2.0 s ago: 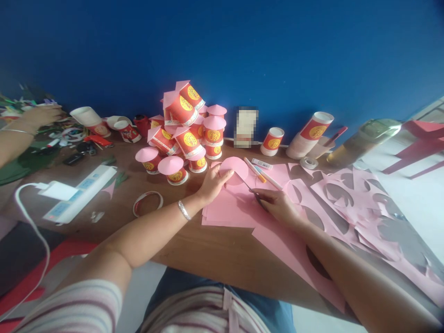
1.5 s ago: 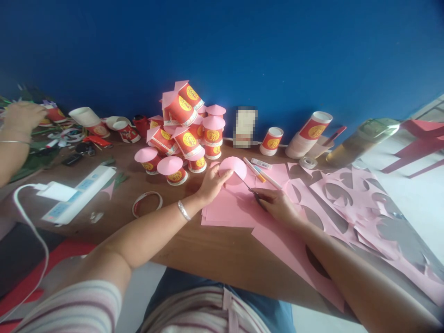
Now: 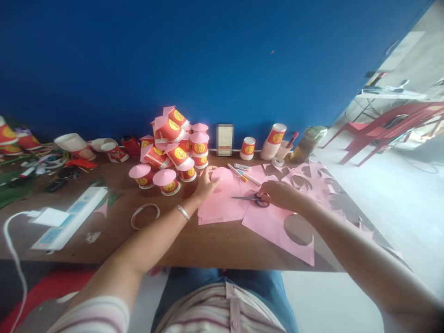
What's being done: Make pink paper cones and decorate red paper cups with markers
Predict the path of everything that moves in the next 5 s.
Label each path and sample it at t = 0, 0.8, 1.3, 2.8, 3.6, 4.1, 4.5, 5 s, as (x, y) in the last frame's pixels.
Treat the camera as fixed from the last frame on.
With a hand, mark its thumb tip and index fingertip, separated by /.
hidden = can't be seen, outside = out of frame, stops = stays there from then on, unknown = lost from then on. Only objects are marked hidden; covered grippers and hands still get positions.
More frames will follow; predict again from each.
pink paper circle (cone): (223, 179) (218, 181) (228, 181) (221, 189) stops
white glue stick: (242, 167) (242, 167) (231, 168) (233, 167) (225, 176) (225, 177) (226, 179) (226, 182)
left hand: (221, 178)/(216, 169) (218, 182)/(220, 177) (220, 177)/(217, 174) (215, 169)/(214, 171) (226, 180)/(218, 181) (225, 179)/(218, 181) (227, 183)/(221, 181) (229, 186)/(224, 182)
right hand: (262, 194)/(258, 194) (246, 166)/(244, 165) (237, 167)/(234, 169) (239, 162)/(239, 171) (231, 171)/(234, 188) (230, 172)/(231, 183) (230, 173)/(234, 187) (228, 173)/(236, 190)

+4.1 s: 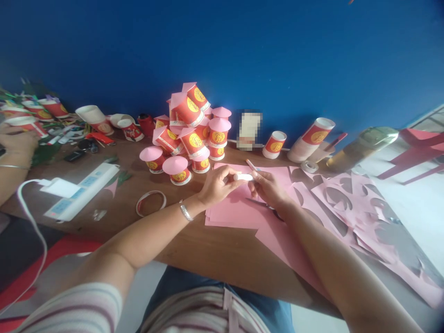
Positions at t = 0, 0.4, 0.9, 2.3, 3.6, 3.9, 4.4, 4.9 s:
pink paper circle (cone): (239, 191) (239, 191) (239, 191) (236, 182) (237, 187) stops
left hand: (244, 179)/(234, 180) (246, 184)/(239, 181) (248, 189)/(242, 183) (222, 172)/(222, 175) (231, 180)/(230, 181) stops
right hand: (252, 171)/(250, 185) (251, 173)/(253, 190) (249, 172)/(255, 195) (246, 176)/(246, 174) (241, 178)/(241, 180) (242, 178)/(243, 180) (245, 179)/(247, 182) (248, 172)/(250, 175)

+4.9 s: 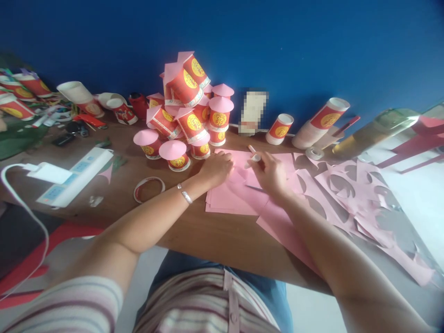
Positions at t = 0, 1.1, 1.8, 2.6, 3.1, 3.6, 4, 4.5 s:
white glue stick: (255, 159) (248, 162) (267, 153) (243, 162) (245, 160) (254, 150) (252, 154) (252, 157)
small glue stick cap: hidden hidden hidden hidden hidden (222, 156) (209, 157) (211, 157)
left hand: (232, 167)/(230, 168) (231, 166)/(230, 168) (232, 167)/(229, 168) (245, 165)/(242, 160) (243, 160)/(235, 163) (222, 157)/(224, 159) (202, 167)/(205, 164) (202, 164)/(208, 165)
right hand: (251, 157)/(252, 161) (245, 165)/(245, 166) (258, 155)/(259, 158) (254, 156)/(247, 160) (251, 162)/(247, 158) (262, 153)/(260, 153) (260, 154)/(259, 157) (258, 155)/(257, 158)

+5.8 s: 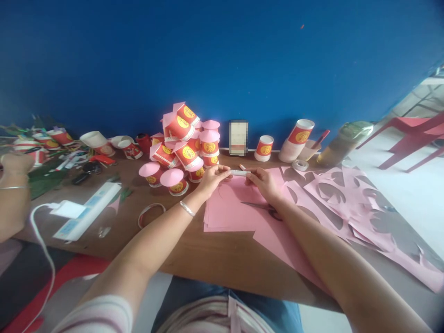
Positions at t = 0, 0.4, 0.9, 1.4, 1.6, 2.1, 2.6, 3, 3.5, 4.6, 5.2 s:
pink paper circle (cone): (234, 189) (234, 189) (234, 189) (234, 187) (234, 187) (235, 186) (234, 184) (229, 177) (229, 180) (231, 184) (233, 187)
white glue stick: (239, 173) (237, 175) (242, 176) (260, 171) (255, 172) stops
left hand: (233, 171)/(229, 170) (233, 172)/(227, 171) (232, 172)/(231, 171) (228, 198)/(232, 181) (229, 198)/(230, 180) (229, 195)/(230, 179) (225, 189)/(226, 183) (232, 174)/(226, 174) (227, 170)/(227, 167) (231, 177)/(229, 179) (233, 178)/(229, 183)
right hand: (246, 173)/(245, 172) (244, 174)/(243, 173) (246, 175)/(245, 172) (266, 171)/(264, 169) (262, 170)/(261, 165) (248, 177)/(244, 169) (248, 178)/(243, 173) (236, 182)/(236, 180) (236, 185)/(242, 189) (240, 176)/(245, 180) (238, 180)/(244, 183)

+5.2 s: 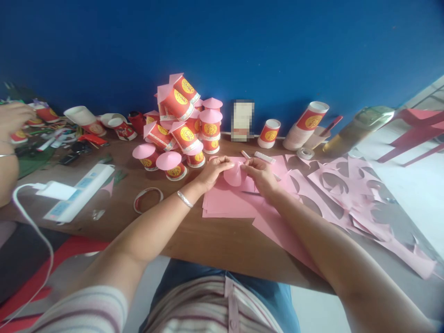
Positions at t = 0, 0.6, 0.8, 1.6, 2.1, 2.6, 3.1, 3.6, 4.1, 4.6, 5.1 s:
right hand: (240, 165)/(246, 169) (241, 166)/(245, 157) (240, 167)/(244, 158) (236, 171)/(237, 162) (233, 176)/(235, 164) (233, 177)/(233, 165) (233, 175)/(235, 164) (240, 166)/(242, 158) (240, 165)/(245, 173) (245, 160)/(246, 168) (242, 163)/(242, 171)

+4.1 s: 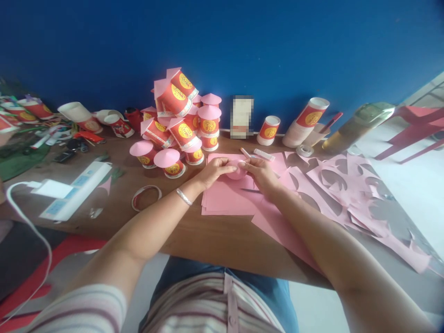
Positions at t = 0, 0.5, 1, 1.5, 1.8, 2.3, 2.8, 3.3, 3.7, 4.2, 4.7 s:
pink paper circle (cone): (237, 168) (236, 168) (235, 166) (235, 165) (233, 164) (234, 164) (236, 161) (236, 158) (237, 161) (237, 156) (235, 160)
left hand: (239, 168)/(233, 172) (236, 167)/(234, 169) (236, 164)/(232, 167) (238, 164)/(227, 169) (234, 161)/(231, 164) (235, 160)/(236, 164) (231, 156)/(232, 159) (230, 154)/(231, 153) (230, 155)/(233, 155) (229, 156)/(229, 153) (223, 149)/(227, 155)
right hand: (239, 162)/(244, 171) (244, 157)/(245, 165) (241, 161)/(241, 168) (237, 169)/(240, 172) (237, 169)/(238, 171) (237, 166)/(242, 172) (248, 156)/(247, 163) (256, 147)/(248, 160) (248, 156)/(247, 162) (249, 155)/(246, 160) (242, 166)/(243, 168)

